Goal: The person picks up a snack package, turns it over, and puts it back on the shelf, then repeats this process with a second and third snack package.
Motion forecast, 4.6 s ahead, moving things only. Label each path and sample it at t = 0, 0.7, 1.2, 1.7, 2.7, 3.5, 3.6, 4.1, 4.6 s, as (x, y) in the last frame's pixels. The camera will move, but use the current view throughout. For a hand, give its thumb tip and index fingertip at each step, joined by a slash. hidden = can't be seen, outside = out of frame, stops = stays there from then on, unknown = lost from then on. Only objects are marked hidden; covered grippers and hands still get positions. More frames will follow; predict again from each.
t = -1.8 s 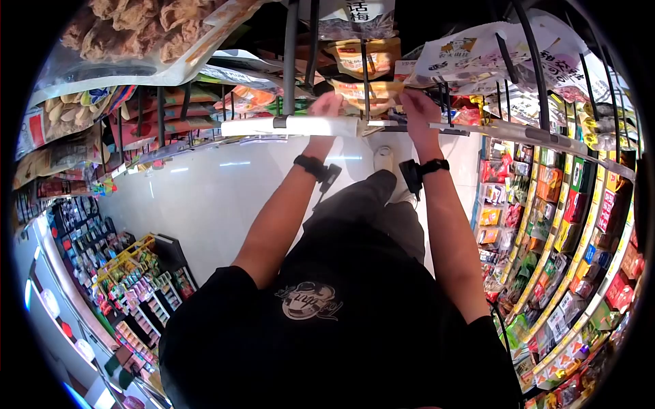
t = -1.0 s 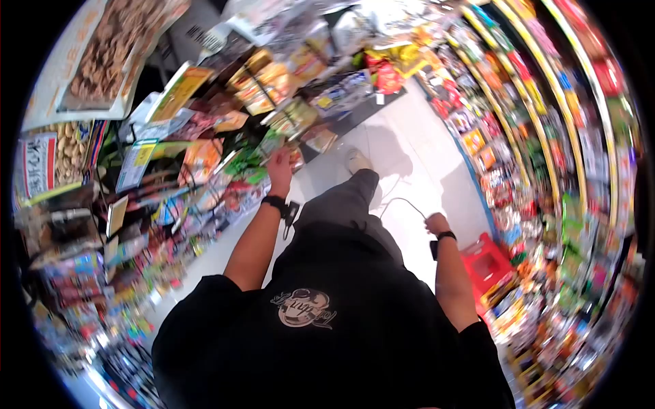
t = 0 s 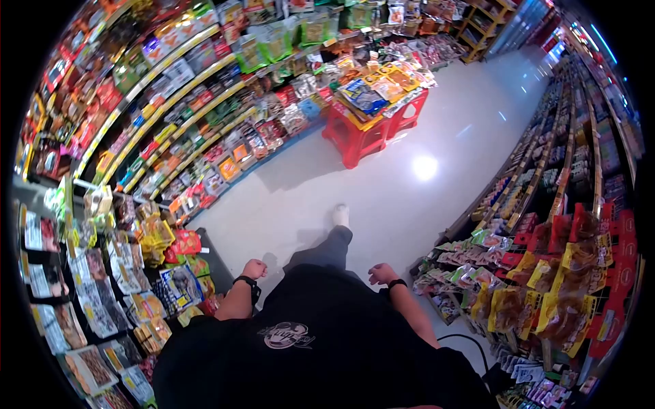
orange dried peach pouch: (386, 89) (386, 89) (386, 89) (386, 89) (386, 88) (409, 63) (412, 59) (444, 36) (498, 59)
left hand: (265, 265)/(267, 269) (342, 154)/(341, 159) (388, 128)/(386, 132) (392, 111)/(391, 116) (389, 87)/(383, 85) (401, 59)/(400, 61) (406, 59)/(405, 62) (437, 27)/(437, 28) (494, 50)/(491, 53)
right hand: (370, 271)/(369, 274) (436, 184)/(431, 187) (465, 169)/(461, 172) (457, 128)/(454, 133) (394, 84)/(392, 82) (415, 52)/(415, 54) (421, 45)/(419, 47) (456, 30)/(451, 30) (511, 57)/(507, 55)

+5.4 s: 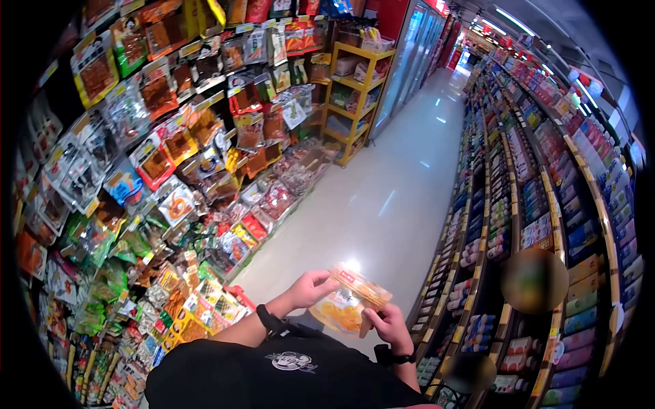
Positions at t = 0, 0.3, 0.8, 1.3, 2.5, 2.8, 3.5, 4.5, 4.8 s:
orange dried peach pouch: (349, 302) (381, 236) (408, 190) (429, 134) (416, 98) (405, 87) (384, 48) (377, 45) (377, 45)
left hand: (337, 286)/(342, 285) (373, 236)/(376, 232) (401, 193)/(402, 193) (422, 137)/(421, 139) (411, 101)/(411, 100) (401, 89)/(399, 88) (379, 50)/(376, 49) (368, 35)/(367, 35) (402, 29)/(404, 29)
right hand: (367, 313)/(364, 312) (401, 242)/(397, 241) (427, 204)/(425, 200) (441, 153)/(443, 140) (427, 108)/(425, 106) (415, 96)/(414, 97) (394, 52)/(393, 52) (409, 44)/(407, 43) (441, 36)/(438, 37)

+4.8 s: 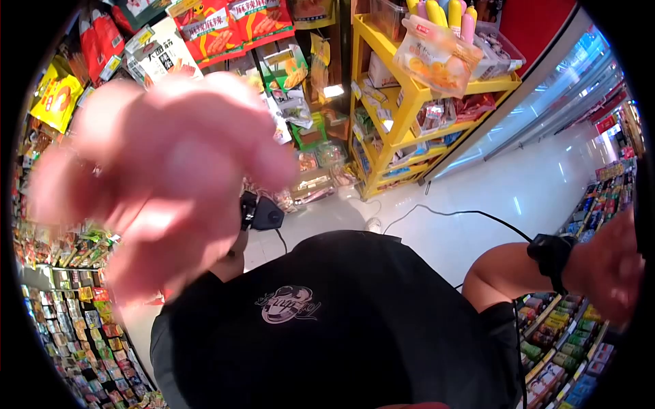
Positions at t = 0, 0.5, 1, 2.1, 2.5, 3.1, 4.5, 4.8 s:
left hand: (152, 204)/(177, 203) outside outside outside outside unknown

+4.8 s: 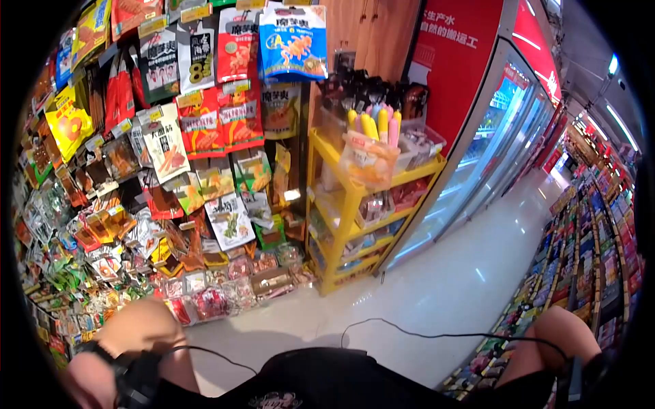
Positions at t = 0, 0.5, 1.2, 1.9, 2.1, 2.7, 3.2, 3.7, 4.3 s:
orange dried peach pouch: (368, 161) (368, 161) (368, 161) (368, 161) (368, 161) (368, 161) (368, 161) (365, 175) (306, 244)

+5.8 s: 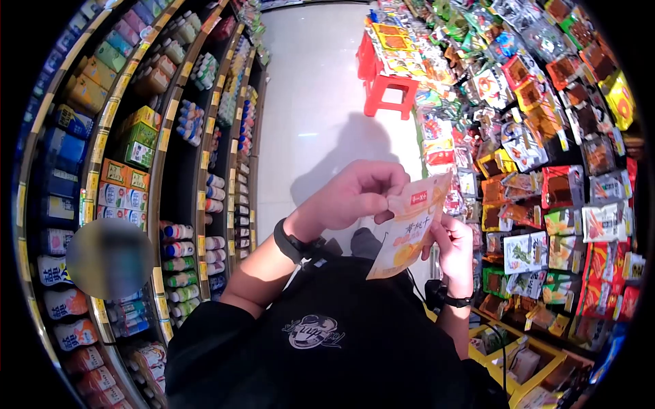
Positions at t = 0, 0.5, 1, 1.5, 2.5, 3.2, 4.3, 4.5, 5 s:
orange dried peach pouch: (410, 228) (411, 94) (309, 43) (263, 19) outside outside outside outside outside
left hand: (396, 206)/(388, 206) (400, 85)/(401, 81) (314, 38)/(314, 38) (267, 17)/(269, 16) outside outside outside outside outside
right hand: (437, 222)/(425, 223) (442, 108)/(441, 103) (322, 35)/(317, 28) (274, 9)/(271, 5) outside outside outside outside outside

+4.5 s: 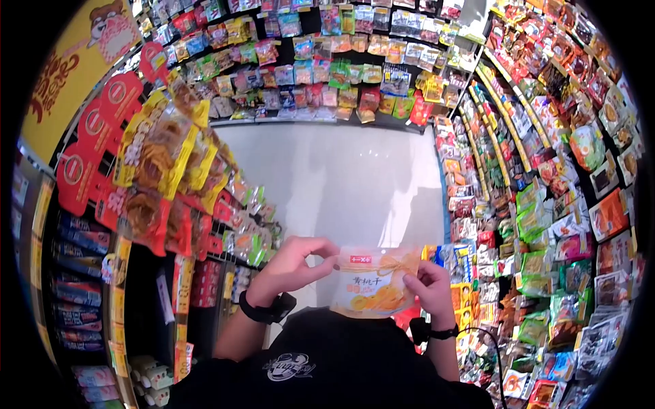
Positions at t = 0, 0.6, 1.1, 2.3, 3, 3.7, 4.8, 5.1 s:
orange dried peach pouch: (375, 282) (384, 193) (371, 106) (394, 53) (380, 57) (381, 61) (381, 55) (380, 55)
left hand: (334, 263)/(335, 260) (350, 171)/(349, 173) (344, 94)/(346, 95) (386, 54)/(387, 56) (368, 55)/(366, 57) (373, 58)/(369, 61) (374, 50)/(372, 53) (369, 55)/(367, 57)
right hand: (404, 279)/(405, 269) (409, 195)/(407, 191) (392, 108)/(396, 112) (410, 60)/(411, 64) (392, 60)/(392, 64) (390, 66)/(390, 69) (391, 58)/(390, 60) (392, 53)/(391, 56)

